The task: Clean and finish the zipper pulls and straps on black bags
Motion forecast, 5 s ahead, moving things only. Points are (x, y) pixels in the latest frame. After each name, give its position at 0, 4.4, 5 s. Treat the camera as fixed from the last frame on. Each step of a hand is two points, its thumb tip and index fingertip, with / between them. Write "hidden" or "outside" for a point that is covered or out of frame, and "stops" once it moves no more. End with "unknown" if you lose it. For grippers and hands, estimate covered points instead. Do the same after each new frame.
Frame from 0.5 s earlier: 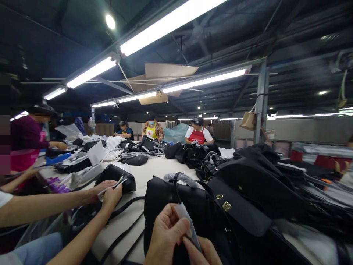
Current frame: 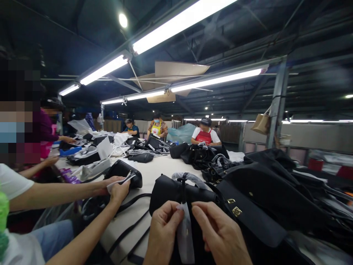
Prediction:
black backpack with wrapped handle: (185, 217) (180, 206) (182, 206)
translucent protective wrap piece: (185, 232) (173, 209) (174, 218)
left hand: (177, 203)/(179, 201) (170, 216)/(171, 206) (171, 208)/(170, 212)
right hand: (188, 207)/(185, 214) (176, 204)/(184, 220) (178, 208)/(181, 223)

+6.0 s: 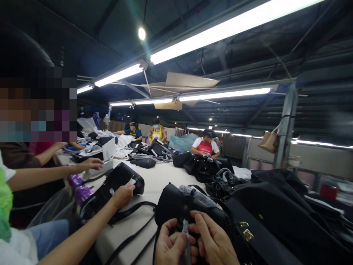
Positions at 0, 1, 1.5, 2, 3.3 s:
translucent protective wrap piece: (186, 237) (188, 238) (187, 235) (180, 226) (176, 241)
left hand: (188, 230)/(178, 224) (188, 232)/(182, 228) (184, 228)/(187, 235) (182, 237)/(186, 236) (162, 209)/(163, 205)
right hand: (194, 214)/(188, 216) (188, 224)/(186, 238) (184, 222)/(186, 236) (183, 228)/(180, 237) (200, 218)/(194, 205)

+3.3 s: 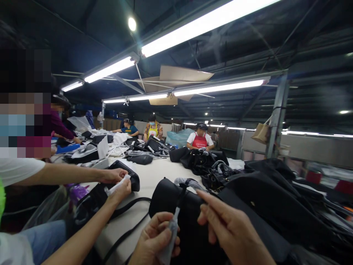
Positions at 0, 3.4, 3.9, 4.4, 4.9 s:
black backpack with wrapped handle: (186, 219) hidden hidden (206, 223) (199, 228)
translucent protective wrap piece: hidden hidden outside (241, 249) (174, 238)
right hand: (193, 210)/(188, 199) outside (344, 263)/outside unknown

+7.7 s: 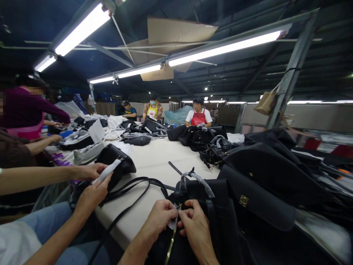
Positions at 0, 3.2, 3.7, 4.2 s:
black backpack with wrapped handle: (199, 225) hidden hidden (198, 216)

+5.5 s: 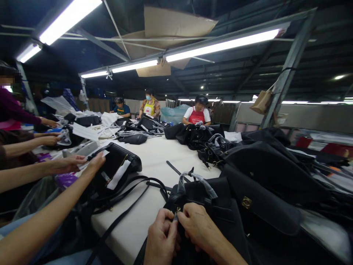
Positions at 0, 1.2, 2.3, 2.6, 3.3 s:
black backpack with wrapped handle: (201, 221) (202, 228) stops
translucent protective wrap piece: (175, 219) (169, 227) (186, 228) (183, 234) (180, 235)
left hand: (180, 216)/(177, 222) (173, 217)/(176, 223) (172, 206)/(177, 231) (179, 210)/(175, 222) (181, 217)/(178, 231)
right hand: (180, 214)/(182, 224) (178, 219)/(180, 235) (182, 209)/(192, 219) (178, 215)/(187, 222) (177, 209)/(185, 224)

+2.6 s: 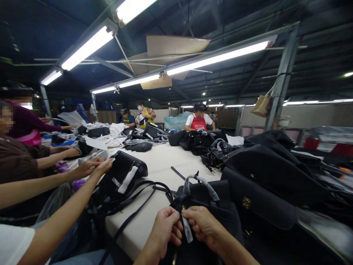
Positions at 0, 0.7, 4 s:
black backpack with wrapped handle: (201, 222) (203, 223) (234, 242)
left hand: (182, 206)/(179, 218) (184, 212)/(183, 226) (222, 196)/(223, 203)
right hand: (182, 212)/(189, 217) (181, 207)/(188, 219) (267, 243)/(262, 248)

